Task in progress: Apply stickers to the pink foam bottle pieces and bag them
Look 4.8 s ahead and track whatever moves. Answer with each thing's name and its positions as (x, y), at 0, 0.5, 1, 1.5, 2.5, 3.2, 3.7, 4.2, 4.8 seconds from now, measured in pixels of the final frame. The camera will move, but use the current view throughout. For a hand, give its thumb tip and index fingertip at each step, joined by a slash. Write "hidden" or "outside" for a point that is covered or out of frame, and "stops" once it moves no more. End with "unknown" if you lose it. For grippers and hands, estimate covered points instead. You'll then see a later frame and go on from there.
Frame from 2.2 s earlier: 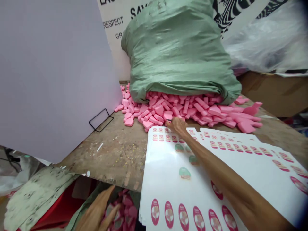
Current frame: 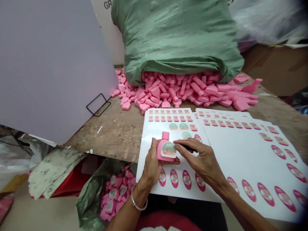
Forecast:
small black sticker-lifting tool: (185, 147) (182, 148) (187, 120) (168, 103) (226, 138) (205, 141) (200, 134) (215, 133) (208, 138)
pink foam bottle piece: (167, 149) (166, 150) (145, 176) hidden hidden hidden hidden hidden hidden
pink foam bottle piece: (166, 104) (166, 104) (166, 104) (164, 101) hidden (184, 143) (183, 135) (182, 134) (189, 138)
left hand: (155, 138)/(170, 141) (164, 144)/(169, 143) (148, 181)/(151, 165) (130, 163)/(135, 161) unknown
right hand: (176, 146)/(173, 144) (174, 148)/(172, 145) (175, 123)/(176, 117) (167, 104)/(171, 104) (218, 135)/(218, 134) (200, 140)/(200, 140) (196, 134)/(196, 136) (201, 131)/(204, 134) (195, 136)/(192, 135)

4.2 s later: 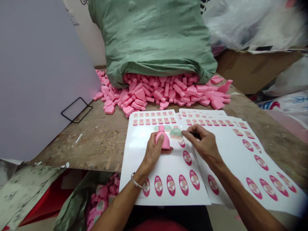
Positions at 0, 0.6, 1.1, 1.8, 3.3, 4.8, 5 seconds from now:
small black sticker-lifting tool: (193, 135) (186, 141) (178, 135) (168, 103) (179, 126) (160, 105) (162, 109)
pink foam bottle piece: (163, 139) (166, 144) (169, 147) (102, 149) stops
pink foam bottle piece: (164, 105) (164, 105) (164, 105) (163, 99) (161, 130) (124, 135) (114, 133)
left hand: (164, 134)/(164, 135) (157, 134)/(172, 137) (173, 149)/(173, 141) (124, 136)/(122, 123) (165, 124)/(164, 127) (127, 139)/(127, 133) (122, 134)/(119, 124)
right hand: (181, 134)/(185, 136) (174, 141)/(172, 139) (167, 138)/(169, 127) (165, 107)/(170, 107) (173, 125)/(178, 127) (159, 108)/(157, 103) (151, 102)/(149, 101)

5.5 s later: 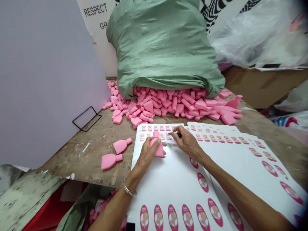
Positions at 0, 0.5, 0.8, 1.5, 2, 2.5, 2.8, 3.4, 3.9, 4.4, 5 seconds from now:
small black sticker-lifting tool: (178, 133) (176, 141) (175, 141) (179, 146) (178, 146) (170, 133) (143, 118) (179, 159) (236, 167) (279, 162) (186, 170)
pink foam bottle piece: (157, 146) (159, 148) (160, 148) (161, 148) (162, 148) (157, 159) (122, 153) (116, 154) stops
pink foam bottle piece: hidden hidden hidden hidden hidden hidden hidden (150, 161) (146, 163) (157, 165) (164, 176)
white sticker sheet with pink labels: (172, 175) (172, 175) (172, 175) (172, 175) (172, 175) (172, 175) (172, 175) (172, 175) (196, 173) (246, 174) (239, 170)
left hand: (162, 138)/(161, 140) (163, 141)/(163, 143) (164, 141)/(163, 143) (152, 136)/(167, 142) (153, 136)/(168, 140) (160, 160)/(162, 153) (122, 158)/(120, 147) (151, 153)/(153, 152) (151, 157)/(152, 157) (165, 162)/(165, 164) (170, 171)/(168, 171)
right hand: (170, 133)/(172, 133) (172, 141)/(174, 143) (170, 142)/(175, 141) (167, 145)/(165, 145) (167, 144)/(166, 144) (161, 140)/(164, 129) (144, 119)/(145, 118) (173, 165)/(172, 151) (222, 163)/(223, 167) (254, 157)/(258, 158) (181, 169)/(182, 171)

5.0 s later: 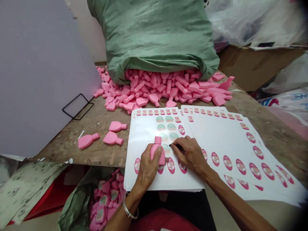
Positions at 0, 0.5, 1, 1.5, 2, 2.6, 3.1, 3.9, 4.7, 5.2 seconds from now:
small black sticker-lifting tool: (177, 146) (189, 143) (177, 149) (175, 148) (167, 109) (173, 136) (187, 143) (189, 143) (202, 146) (189, 150)
pink foam bottle piece: (158, 152) (155, 151) (158, 151) (157, 151) (124, 147) (114, 149) stops
pink foam bottle piece: hidden hidden hidden hidden hidden (152, 150) (170, 155) (172, 152) (171, 151) (169, 152)
left hand: (162, 146)/(161, 148) (150, 142)/(159, 144) (150, 146)/(156, 145) (163, 151)/(163, 145) (131, 146)/(128, 143) (160, 148)/(161, 141) (175, 148)/(173, 150) (176, 147)/(174, 147) (175, 145)/(173, 145) unknown
right hand: (173, 145)/(174, 147) (175, 143)/(176, 143) (166, 149)/(163, 147) (166, 148)/(167, 143) (158, 112)/(162, 108) (171, 140)/(165, 137) (185, 143)/(185, 143) (185, 143)/(186, 144) (191, 144)/(196, 147) (176, 148)/(183, 152)

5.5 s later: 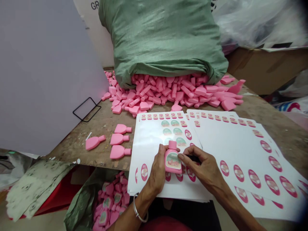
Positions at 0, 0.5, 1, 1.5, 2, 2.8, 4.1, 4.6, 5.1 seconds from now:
small black sticker-lifting tool: (192, 157) (193, 157) (193, 153) (181, 154) (149, 106) hidden (182, 141) (183, 141) (186, 143)
pink foam bottle piece: (173, 159) (175, 160) (173, 162) (169, 160) (118, 139) (110, 131) stops
pink foam bottle piece: hidden hidden hidden hidden (144, 107) (155, 146) (163, 143) (163, 144) (161, 143)
left hand: (161, 146)/(171, 148) (170, 151)/(174, 150) (178, 156)/(179, 153) (175, 161)/(175, 153) (121, 143)/(113, 131) (155, 142)/(160, 144) (165, 138)/(166, 141) (164, 138)/(165, 141) (152, 135)/(163, 139)
right hand: (179, 154)/(186, 160) (180, 155)/(188, 160) (180, 155)/(189, 153) (172, 170)/(174, 152) (143, 109)/(150, 106) (189, 136)/(187, 137) (176, 139)/(179, 141) (175, 140)/(181, 142) (175, 140)/(180, 145)

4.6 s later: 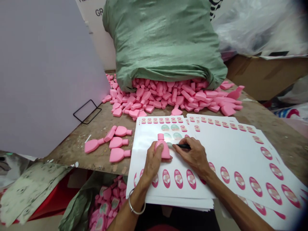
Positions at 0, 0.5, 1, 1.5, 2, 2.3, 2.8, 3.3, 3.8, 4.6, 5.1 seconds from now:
small black sticker-lifting tool: (183, 146) (186, 149) (178, 149) (177, 148) (174, 148) (180, 148) (176, 147) (170, 144) (189, 136) (185, 142) (185, 142)
pink foam bottle piece: (163, 148) (160, 147) (161, 148) (161, 149) (165, 153) (166, 156) (124, 149) (121, 147) stops
pink foam bottle piece: hidden hidden hidden hidden hidden hidden hidden hidden (132, 109) (167, 147) (167, 147)
left hand: (163, 142)/(165, 146) (152, 140)/(163, 144) (153, 143)/(161, 145) (166, 145)/(165, 146) (162, 143)/(170, 151) (173, 154)/(171, 153) (125, 149)/(123, 148) (131, 115)/(127, 119) (136, 110)/(132, 109) (176, 143)/(171, 143) (176, 143)/(171, 144)
right hand: (175, 145)/(181, 147) (174, 146)/(180, 150) (168, 145)/(174, 151) (167, 147)/(176, 149) (162, 150)/(169, 144) (171, 145)/(174, 148) (170, 147)/(174, 148) (164, 147)/(167, 146) (189, 132)/(183, 137) (181, 143)/(182, 146) (182, 141)/(183, 143)

